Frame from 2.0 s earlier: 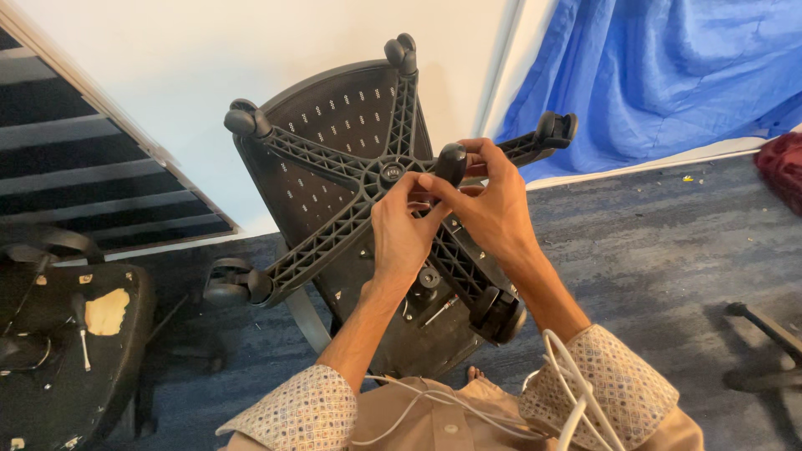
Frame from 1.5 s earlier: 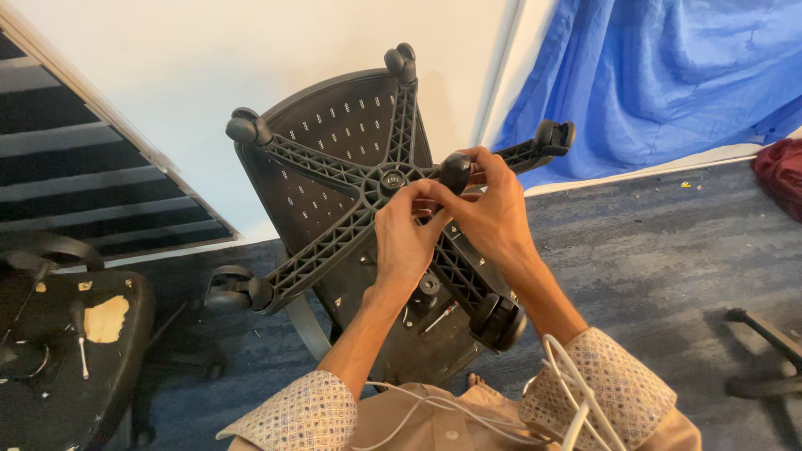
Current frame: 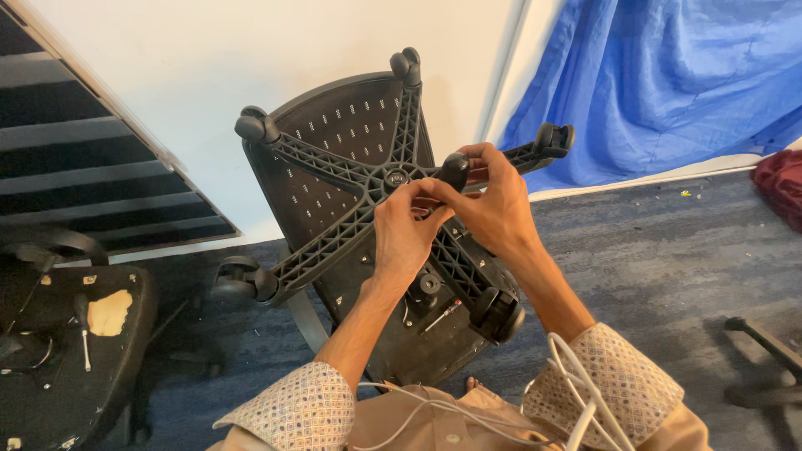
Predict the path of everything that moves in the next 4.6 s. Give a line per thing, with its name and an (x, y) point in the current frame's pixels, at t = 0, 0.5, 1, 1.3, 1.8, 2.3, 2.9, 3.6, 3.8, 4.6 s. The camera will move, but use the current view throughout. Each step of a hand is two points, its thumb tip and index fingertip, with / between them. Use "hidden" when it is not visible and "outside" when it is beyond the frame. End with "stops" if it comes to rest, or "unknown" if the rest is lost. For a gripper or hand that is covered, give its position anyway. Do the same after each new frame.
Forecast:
black-handled screwdriver: (451, 178) (450, 180) (447, 177) (440, 179) (443, 179) (437, 174) (438, 179) (407, 189) (406, 168) (404, 154)
black five-legged chair base with casters: (397, 178) (397, 178) (397, 178) (397, 178) (397, 178) (389, 167) (414, 166) (419, 174) (433, 153) (433, 153)
left hand: (452, 206)/(440, 187) (454, 208)/(444, 192) (452, 206)/(444, 191) (455, 207)/(444, 186) (450, 229)/(405, 195) (465, 270)/(437, 273) (424, 292)/(405, 278) (413, 216)/(389, 189) (416, 196)/(397, 177) (415, 188)/(398, 178)
right hand: (436, 185)/(459, 160) (433, 185)/(454, 159) (432, 185)/(452, 159) (433, 185)/(441, 152) (419, 190)/(428, 163) (420, 192)/(420, 163) (427, 194)/(426, 164) (403, 206)/(399, 174) (398, 185)/(401, 156) (389, 168)/(400, 128)

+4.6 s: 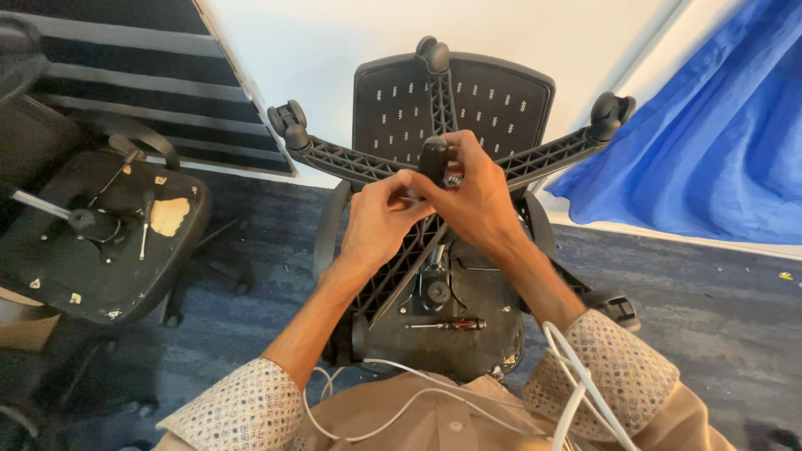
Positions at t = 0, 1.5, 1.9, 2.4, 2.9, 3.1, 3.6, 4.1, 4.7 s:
black-handled screwdriver: (431, 168) (430, 173) (427, 176) (429, 175) (425, 169) (423, 165) (419, 174) (415, 180) (427, 175)
left hand: (431, 205)/(421, 188) (429, 208)/(417, 191) (427, 207)/(416, 185) (425, 209)/(413, 191) (428, 204)/(413, 187) (432, 211)/(412, 177) (431, 214)/(410, 179) (430, 213)/(410, 176) (429, 208)/(415, 182)
right hand: (407, 177)/(436, 141) (415, 183)/(430, 153) (412, 188)/(423, 167) (407, 182)/(421, 166) (407, 175)/(421, 159) (417, 175)/(417, 136) (411, 183)/(412, 142) (407, 189)/(423, 156) (412, 182)/(436, 157)

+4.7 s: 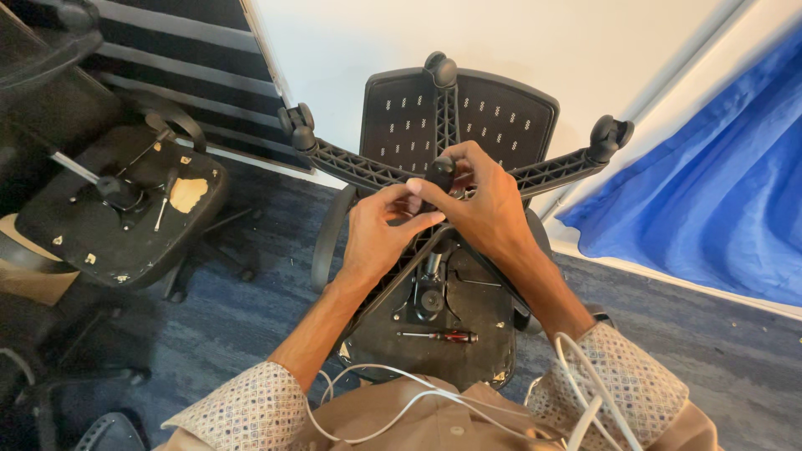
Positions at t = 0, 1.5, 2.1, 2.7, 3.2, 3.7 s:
left hand: (437, 215)/(424, 189) (433, 225)/(416, 202) (434, 216)/(425, 195) (438, 225)/(427, 196) (440, 230)/(425, 198) (443, 233)/(425, 200)
right hand: (421, 188)/(445, 166) (411, 192)/(425, 165) (426, 182)/(428, 144) (426, 187)/(426, 146) (427, 197)/(435, 156) (430, 197)/(445, 172)

